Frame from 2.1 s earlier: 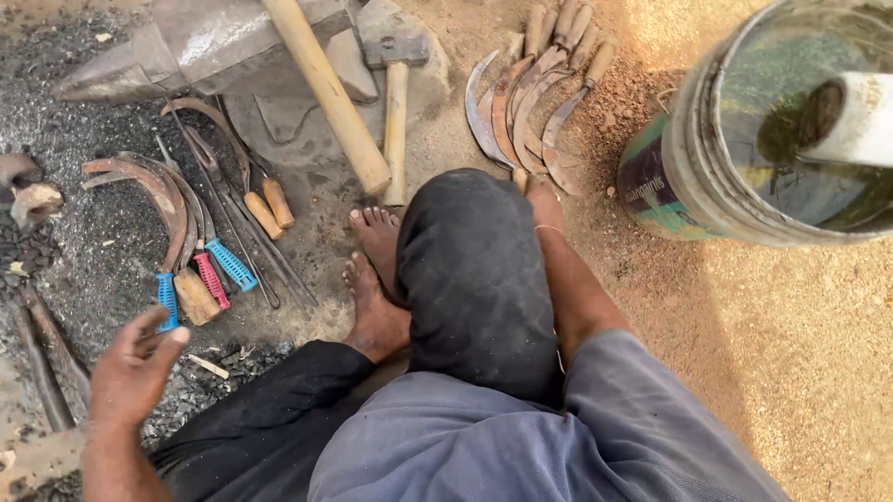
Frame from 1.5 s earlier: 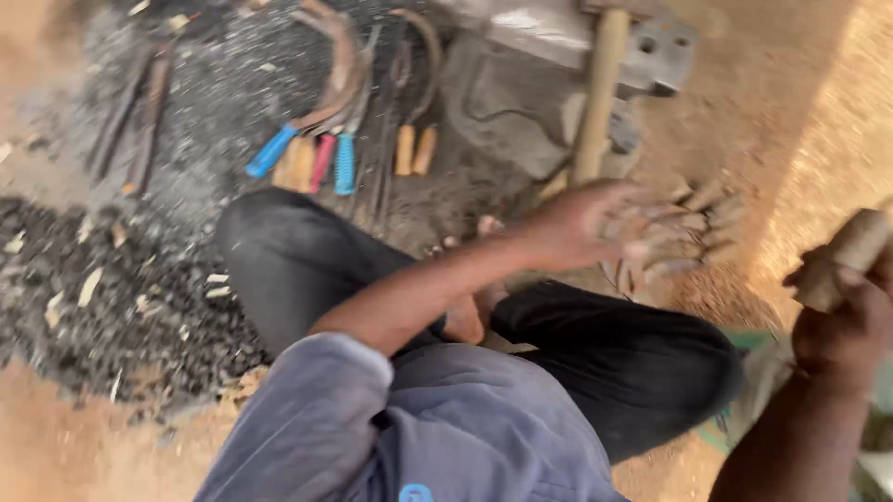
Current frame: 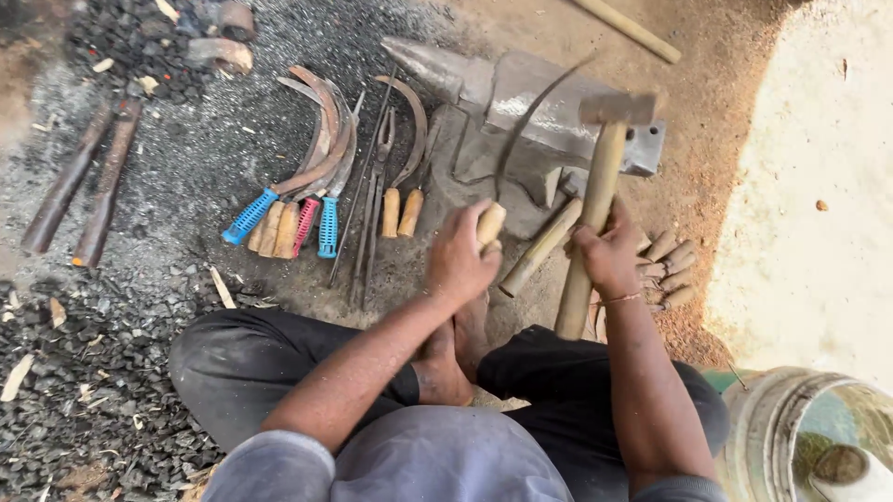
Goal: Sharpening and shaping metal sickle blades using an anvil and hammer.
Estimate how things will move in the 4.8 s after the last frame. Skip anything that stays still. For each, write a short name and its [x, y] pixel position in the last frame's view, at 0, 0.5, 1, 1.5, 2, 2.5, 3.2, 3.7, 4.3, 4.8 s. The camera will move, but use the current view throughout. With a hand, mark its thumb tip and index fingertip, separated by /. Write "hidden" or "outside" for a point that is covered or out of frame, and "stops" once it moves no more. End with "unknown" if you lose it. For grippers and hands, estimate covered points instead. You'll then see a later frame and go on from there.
large hammer with long wooden handle: [600, 188] [630, 162] [642, 161] [624, 163] [606, 163] [616, 202] [599, 144] [598, 135] [581, 128] [600, 165]
grey sickle with pale wooden handle: [502, 165] [500, 164] [506, 162] [511, 152] [518, 148] [529, 171] [534, 224] [533, 223] [534, 222] [523, 197]
left hand: [496, 247]/[484, 200] [460, 236]/[482, 205] [458, 228]/[486, 196] [459, 210]/[489, 184] [463, 199]/[498, 174] [486, 230]/[498, 220] [467, 282]/[485, 271] [466, 280]/[483, 271] [466, 280]/[483, 268] [480, 273]/[485, 251]
right hand: [579, 227]/[588, 199] [612, 217]/[659, 144] [614, 217]/[659, 153] [607, 217]/[638, 149] [597, 217]/[622, 148] [605, 240]/[642, 178] [586, 203]/[612, 139] [576, 201]/[609, 132] [567, 200]/[595, 121] [586, 220]/[617, 145]

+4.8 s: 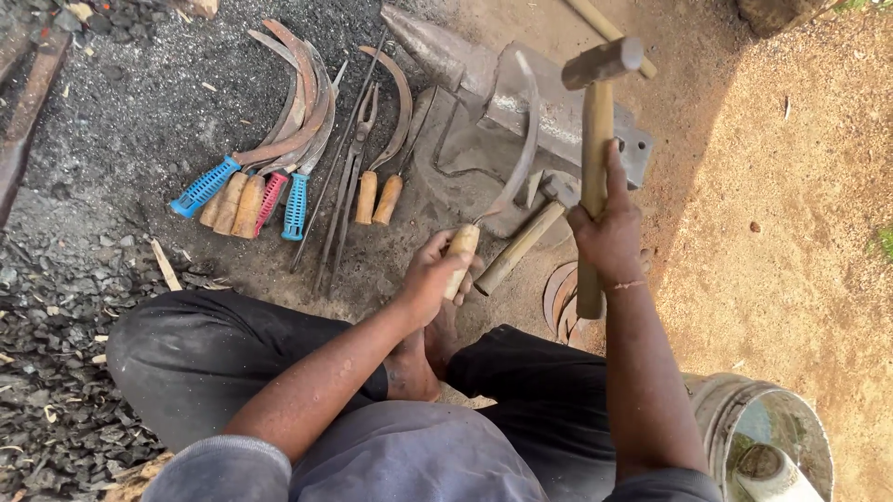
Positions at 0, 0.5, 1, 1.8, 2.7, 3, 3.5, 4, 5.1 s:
large hammer with long wooden handle: [597, 160] [594, 213] [616, 182] [575, 209] [565, 199] stops
grey sickle with pale wooden handle: [513, 184] [498, 157] [474, 158] [280, 138] stops
rusty sickle with brown wooden handle: hidden hidden hidden hidden hidden [601, 301] [596, 285] [587, 272] [771, 265]
left hand: [467, 256]/[471, 234] [475, 250]/[465, 206] [431, 234]/[451, 201] [231, 198]/[210, 169] [215, 144]/[200, 121] [208, 163]/[192, 138] [239, 150]/[223, 126] [242, 157]/[222, 135] [497, 203]/[514, 156]
right hand: [573, 213]/[613, 143] [573, 262]/[609, 204] [581, 238]/[637, 181] [605, 212]/[591, 200] [608, 270]/[609, 269] [552, 265]/[581, 276] [570, 278]/[588, 297] [542, 266]/[571, 282] [707, 348]/[722, 308]

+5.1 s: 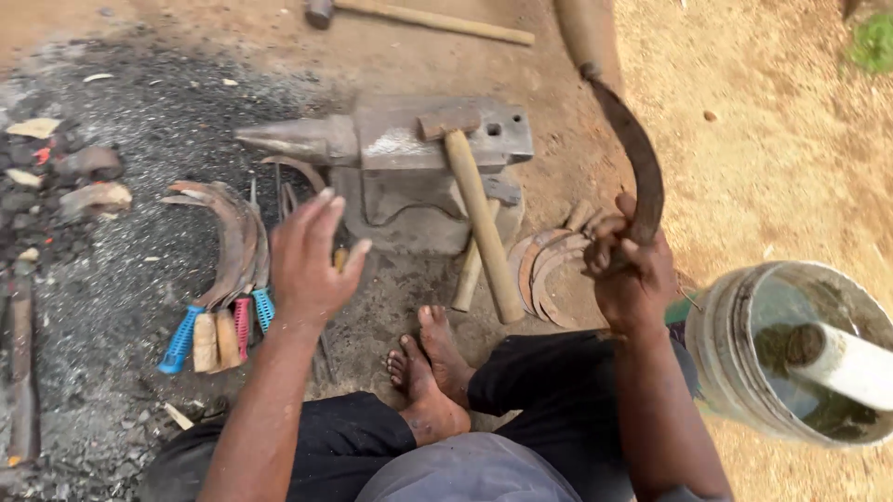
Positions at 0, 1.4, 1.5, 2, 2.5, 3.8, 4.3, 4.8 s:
large hammer with long wooden handle: [477, 209] [480, 169] [489, 149] [473, 174] [480, 177] [455, 164] [476, 201] [476, 207]
rusty sickle with brown wooden handle: [635, 139] [343, 199] [342, 202] [338, 205] [339, 204] [376, 166] [351, 160] [352, 179]
left hand: [360, 244]/[332, 204] [371, 292]/[342, 253] [369, 297]/[342, 258] [368, 301]/[341, 260] [360, 301]/[337, 259] [364, 241]/[361, 194] [348, 239]/[385, 233] [350, 256]/[390, 262]
right hand: [627, 248]/[619, 204] [469, 232]/[486, 167] [473, 214]/[496, 146] [482, 215]/[471, 146] [486, 223]/[472, 156] [457, 227]/[445, 166] [474, 250]/[473, 186] [471, 253]/[476, 188]

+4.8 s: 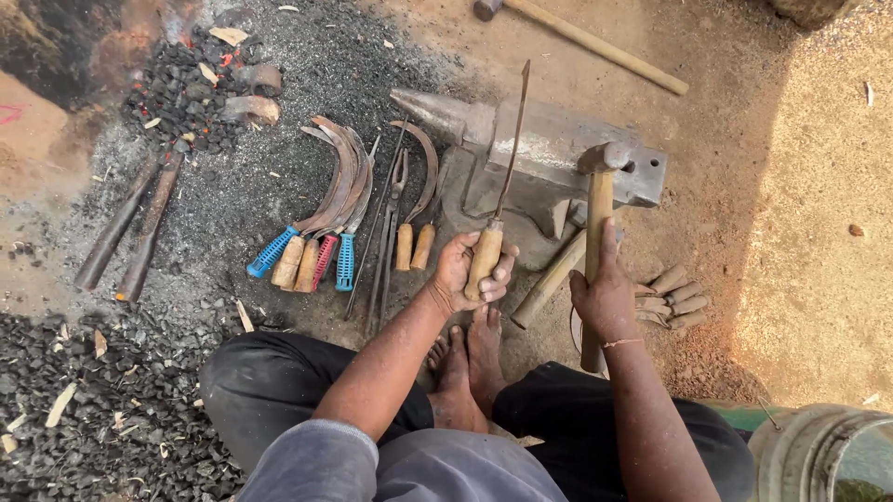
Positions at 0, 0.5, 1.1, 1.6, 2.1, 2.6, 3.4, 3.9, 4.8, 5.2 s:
large hammer with long wooden handle: [599, 237] [618, 210] [583, 197] [597, 201] [611, 214] [611, 202] [603, 228] [606, 239] [710, 179] [581, 203]
rusty sickle with brown wooden handle: [512, 165] [542, 186] [541, 181] [543, 171] [556, 133] [550, 162] [534, 146] [523, 160] [542, 221] [554, 230]
left hand: [476, 232]/[512, 252] [505, 253]/[509, 250] [509, 246]/[513, 245] [516, 226]/[518, 226] [506, 192]/[511, 169] [485, 198]/[509, 171] [521, 228]/[503, 195] [521, 250]/[499, 216] [490, 286]/[511, 277] [489, 299]/[513, 295]
right hand: [579, 277]/[616, 219] [597, 261]/[637, 195] [583, 242]/[598, 177] [587, 257]/[600, 194] [596, 261]/[619, 199] [603, 251]/[619, 187] [596, 276]/[617, 213] [591, 282]/[620, 221] [655, 248]/[758, 186] [587, 247]/[606, 177]

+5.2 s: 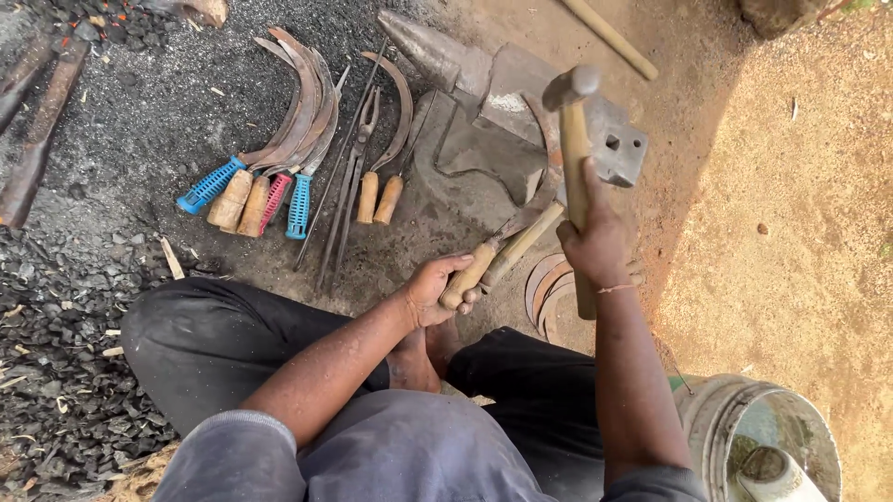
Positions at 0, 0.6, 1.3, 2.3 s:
large hammer with long wooden handle: [576, 174] [623, 138] [602, 150] [631, 167]
rusty sickle with brown wooden handle: [541, 198] [544, 209] [530, 191] [471, 144]
left hand: [468, 257]/[490, 257] [465, 266]/[488, 268] [462, 248]/[487, 241] [439, 255]/[438, 200]
right hand: [571, 219]/[607, 152] [583, 201]/[627, 129] [570, 213]/[605, 151] [590, 223]/[637, 165]

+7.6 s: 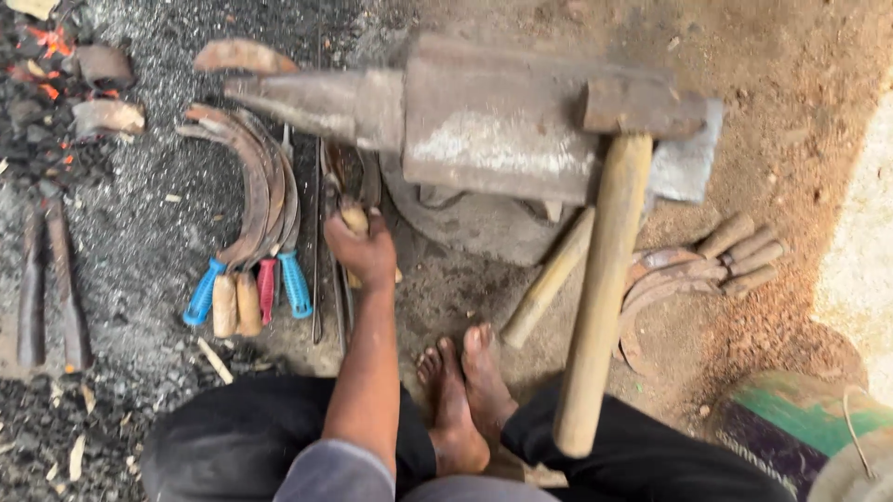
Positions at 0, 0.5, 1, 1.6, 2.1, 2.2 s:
rusty sickle with brown wooden handle: [329, 146] [425, 144] [414, 121] [414, 121] hidden hidden
narrow rusty sickle with wooden handle: [677, 289] [677, 289] [677, 289] [677, 289] [715, 269] [738, 283]
left hand: [377, 212]/[355, 217] [439, 200]/[413, 170] [429, 194]/[407, 169] [645, 317]/[649, 313] [618, 307]/[623, 304] [633, 306]/[636, 303]

